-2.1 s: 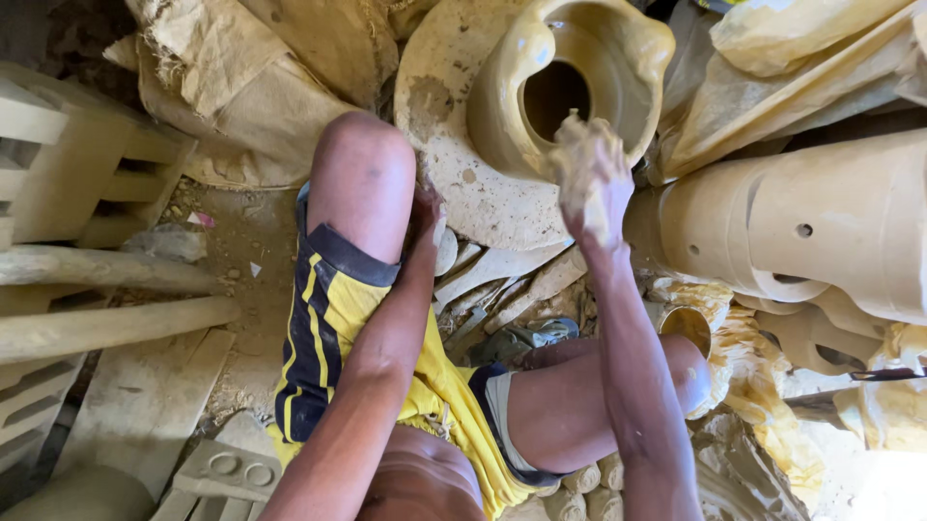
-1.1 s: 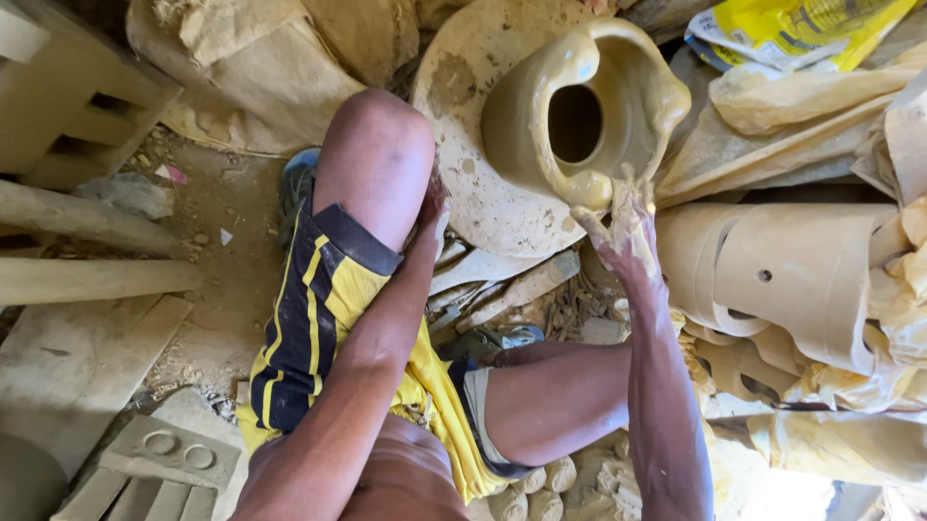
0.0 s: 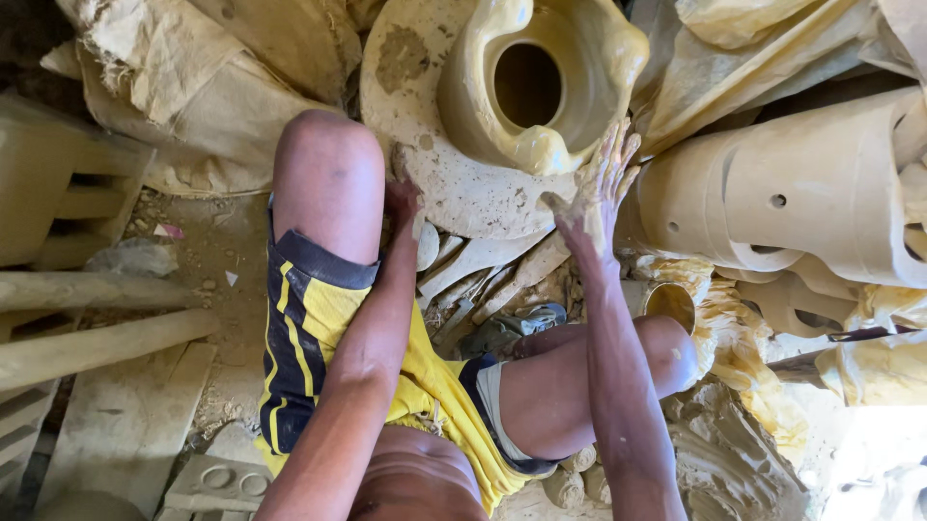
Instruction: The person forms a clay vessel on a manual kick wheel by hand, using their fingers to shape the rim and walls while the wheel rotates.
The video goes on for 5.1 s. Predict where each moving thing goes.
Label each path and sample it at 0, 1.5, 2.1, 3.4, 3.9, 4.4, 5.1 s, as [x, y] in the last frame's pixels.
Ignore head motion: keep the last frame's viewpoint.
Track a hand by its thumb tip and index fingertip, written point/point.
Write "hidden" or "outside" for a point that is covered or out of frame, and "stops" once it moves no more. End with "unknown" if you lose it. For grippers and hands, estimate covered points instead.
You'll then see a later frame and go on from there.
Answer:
wet clay vessel with three rim knobs: [539, 80] [528, 73] [528, 77] [503, 76] [516, 81] stops
left hand: [428, 191]/[413, 157] [407, 176]/[401, 175] [400, 176]/[398, 176] [419, 198]/[421, 181] [428, 199]/[418, 188] [436, 202]/[425, 193] [434, 205]/[425, 189]
right hand: [535, 199]/[614, 129] [538, 101]/[516, 134] [523, 141]/[520, 151] [532, 146]/[539, 145] [531, 154]/[545, 151] [525, 175]/[537, 150] [534, 133]/[541, 142]

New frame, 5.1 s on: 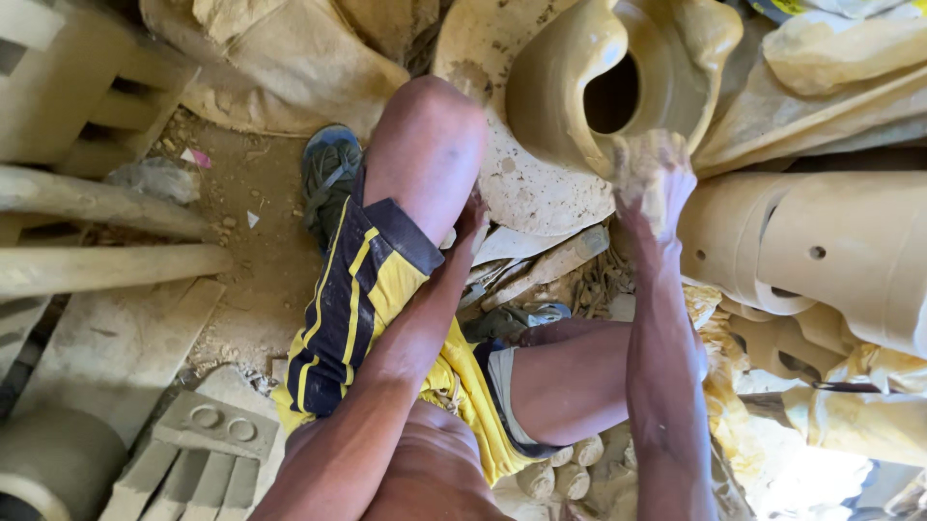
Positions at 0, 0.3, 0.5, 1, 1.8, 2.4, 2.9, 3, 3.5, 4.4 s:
wet clay vessel with three rim knobs: [623, 84] [641, 98] [646, 99] [648, 88] [690, 93] [695, 95] [684, 80] [695, 89] [723, 84] [657, 57]
round clay-stained potter's wheel: [555, 104] [556, 114] [545, 104] [547, 93] [561, 100] [563, 87] [571, 89] [570, 90] [578, 81] [538, 76]
left hand: [477, 194]/[472, 176] [468, 186]/[461, 167] [463, 182]/[454, 163] [459, 170]/[444, 148] [458, 156]/[442, 127] [463, 162]/[447, 127] [469, 166]/[453, 127] [472, 169]/[456, 129] [477, 188]/[463, 145] [433, 128]/[389, 96]
right hand: [630, 145]/[633, 155] [594, 180]/[630, 155] [550, 154]/[624, 122] [558, 186]/[632, 157] [719, 176]/[721, 174] [733, 162]/[733, 133] [733, 133]/[719, 109] [714, 151]/[710, 144] [678, 151]/[694, 173] [638, 164]/[680, 149]

